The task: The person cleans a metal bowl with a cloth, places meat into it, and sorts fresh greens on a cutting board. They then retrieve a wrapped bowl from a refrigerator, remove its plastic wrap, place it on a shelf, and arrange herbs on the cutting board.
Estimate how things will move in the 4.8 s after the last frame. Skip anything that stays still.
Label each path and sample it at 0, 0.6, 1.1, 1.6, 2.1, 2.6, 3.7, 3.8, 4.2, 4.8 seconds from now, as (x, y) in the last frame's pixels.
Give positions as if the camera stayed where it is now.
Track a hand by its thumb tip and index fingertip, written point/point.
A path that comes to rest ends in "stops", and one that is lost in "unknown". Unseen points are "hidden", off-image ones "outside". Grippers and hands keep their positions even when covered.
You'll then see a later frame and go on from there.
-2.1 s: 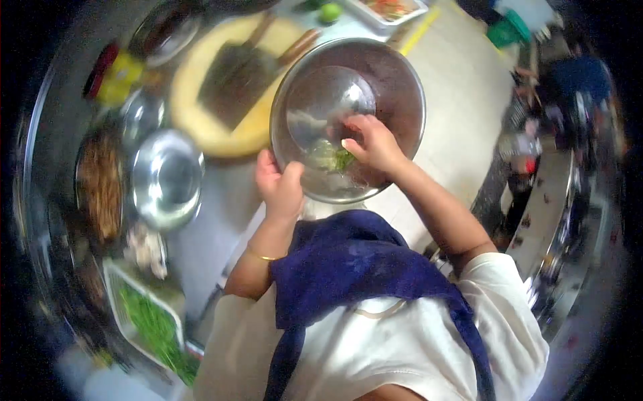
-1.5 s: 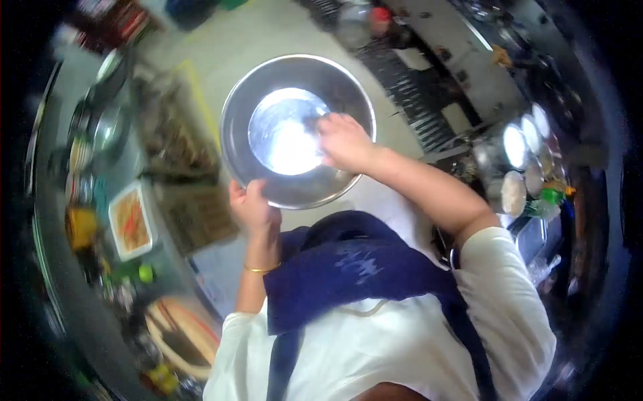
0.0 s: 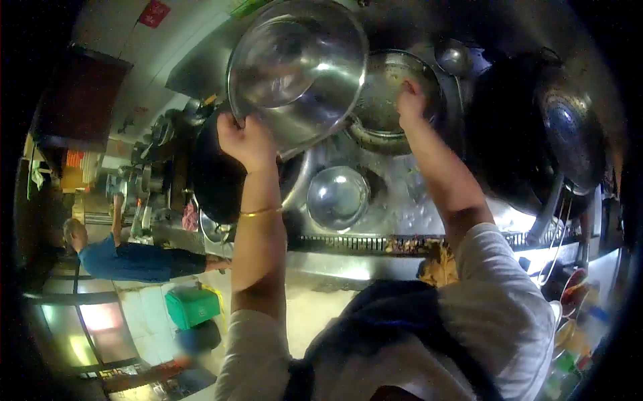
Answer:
large steel mixing bowl: (297, 75) (346, 56) (348, 88) (318, 267) outside outside outside outside hidden hidden
left hand: (249, 113)/(246, 113) (320, 78)/(315, 74) (318, 136)/(312, 134) (284, 285)/(285, 266) outside outside outside outside unknown
right hand: (405, 85)/(404, 81) (374, 64)/(393, 51) (385, 87)/(415, 77) (395, 288)/(413, 260) outside outside outside outside unknown

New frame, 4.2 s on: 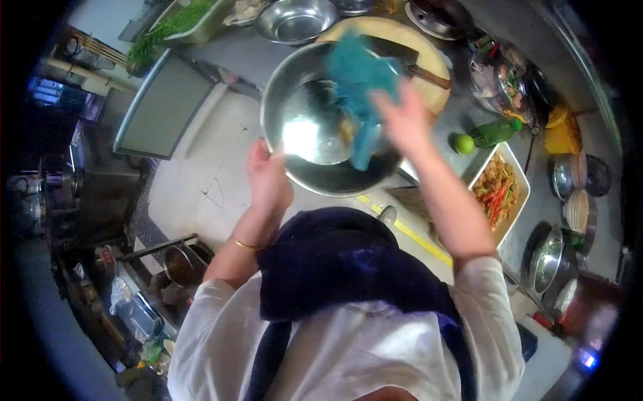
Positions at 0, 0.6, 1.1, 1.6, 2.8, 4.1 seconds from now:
large steel mixing bowl: (334, 118) (221, 131) (226, 78) (192, 88) (164, 76) (197, 89)
teal cloth: (360, 85) (264, 118) (259, 88) (374, 22) stops
small steel bowl: (244, 12) (244, 12) (244, 12) (244, 12) (163, 61) (272, 1)
raw meat pieces: (244, 10) (244, 10) (244, 10) (244, 10) (158, 75) (195, 89)
left hand: (286, 142)/(280, 135) (196, 165)/(191, 161) (181, 101)/(181, 100) (165, 113)/(164, 113) (152, 89)/(149, 90) (165, 116)/(165, 112)
right hand: (370, 97)/(376, 81) (269, 131)/(258, 115) (262, 81)/(255, 78) (286, 13)/(285, 11) (186, 75)/(175, 63) (295, 18)/(296, 20)

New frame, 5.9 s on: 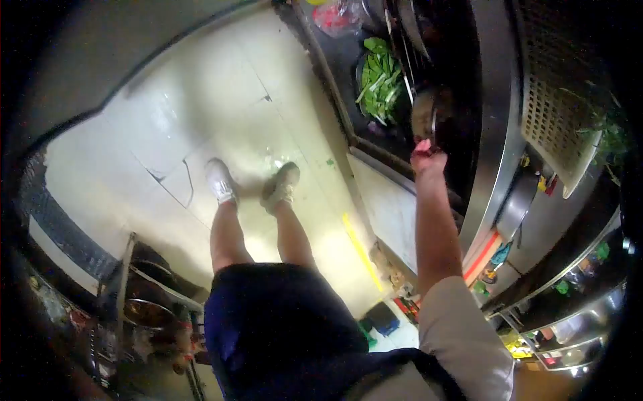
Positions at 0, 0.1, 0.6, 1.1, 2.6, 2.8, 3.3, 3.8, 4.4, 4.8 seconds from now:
refrigerator door: (111, 55) (111, 55) (171, 58) (325, 83) hidden hidden hidden hidden hidden hidden
bunch of cilantro sprigs: hidden hidden hidden hidden (588, 71) (598, 83) hidden hidden hidden hidden

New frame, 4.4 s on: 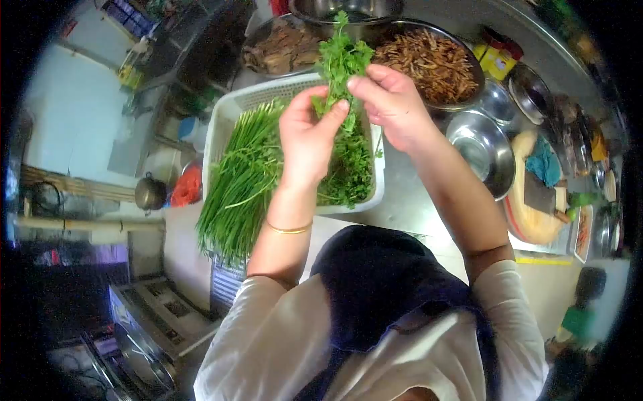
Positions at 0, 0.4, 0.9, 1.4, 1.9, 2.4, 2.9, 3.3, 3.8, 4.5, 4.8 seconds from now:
bunch of cilantro sprigs: (342, 62) (355, 76) (325, 94) (346, 96) (594, 150) (567, 151) stops
small steel bowl: hidden hidden hidden hidden hidden (584, 155) (583, 154) (573, 147) (580, 149) (595, 145) (597, 151)
left hand: (340, 103)/(331, 88) (321, 90)/(324, 85) (300, 104)/(309, 102) (328, 115)/(332, 112) (307, 161)/(296, 134) (454, 192)/(454, 159) (478, 202)/(474, 176) (474, 209)/(471, 181) (470, 213)/(464, 187) (467, 212)/(457, 188) (470, 204)/(458, 176)
right hand: (355, 77)/(349, 77) (376, 83)/(382, 87) (337, 113)/(326, 106) (369, 104)/(370, 96) (585, 147)/(587, 146) (574, 158)/(574, 156) (575, 164)/(575, 166) (582, 157)/(582, 161) (587, 161)/(586, 145) (601, 154)/(602, 144) (604, 160)/(607, 155)

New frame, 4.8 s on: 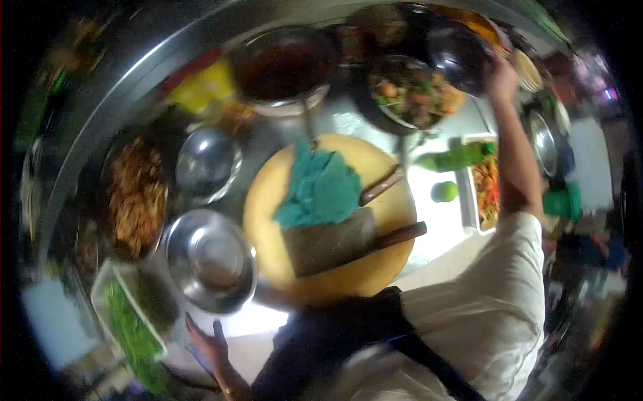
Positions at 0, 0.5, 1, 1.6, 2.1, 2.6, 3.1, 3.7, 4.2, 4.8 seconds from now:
small steel bowl: (462, 58) (221, 139) (199, 166) stops
wide shallow steel basin: (211, 262) (208, 268) (212, 284) (205, 160) (269, 58) (271, 65) stops
white tray of food with red chilies: (483, 185) (483, 185) (483, 185) (483, 185) (483, 185) (487, 157) (495, 120) stops
green plastic bottle: (456, 157) (456, 157) (456, 157) (456, 157) (456, 157) (456, 157) (462, 150) (479, 103) (479, 103) (478, 240)
green lime: (444, 190) (444, 190) (444, 190) (444, 190) (444, 190) (444, 190) (444, 190) (441, 195) (459, 169) (474, 143)
left hand: (217, 321)/(187, 311) (223, 316)/(224, 314) (220, 326)/(220, 327) (167, 237)/(174, 229) (226, 84)/(234, 77) (219, 191)/(199, 187) (226, 288)/(210, 293) (230, 300)/(216, 303) (230, 304)/(213, 306) (456, 258)/(477, 225)
right hand: (487, 63)/(490, 50) (258, 120)/(264, 109) (272, 219)/(266, 209) (363, 331)/(362, 325) (465, 262)/(466, 257) (495, 197)/(493, 198) (455, 161)/(477, 135) (450, 197)/(445, 183) (481, 102)/(503, 98) (488, 235)/(506, 234)

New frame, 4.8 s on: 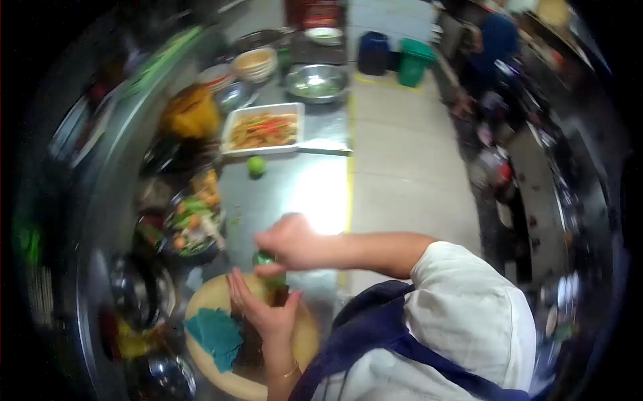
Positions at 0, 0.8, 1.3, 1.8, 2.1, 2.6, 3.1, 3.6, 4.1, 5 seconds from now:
green plastic bottle: (269, 271) (429, 130) (358, 36) (313, 46) (318, 32) (318, 32) hidden hidden hidden hidden
green bottle of dark sauce: hidden (287, 60) (287, 60) (287, 60) (287, 60) (274, 50) (68, 107) hidden hidden hidden
left hand: (283, 293)/(240, 277) (385, 202)/(353, 177) (332, 200)/(303, 193) (348, 173)/(321, 179) (357, 161)/(334, 171) (397, 210)/(392, 230) (371, 298)/(365, 305) (383, 338)/(383, 340) outside outside
right hand: (262, 265)/(276, 241) (426, 126)/(428, 119) (364, 28)/(367, 25) (310, 43)/(310, 38) (298, 59)/(292, 48) (281, 55)/(265, 48) (72, 101)/(66, 97) (91, 267)/(73, 246) (218, 350)/(211, 351) (217, 348)/(198, 343)

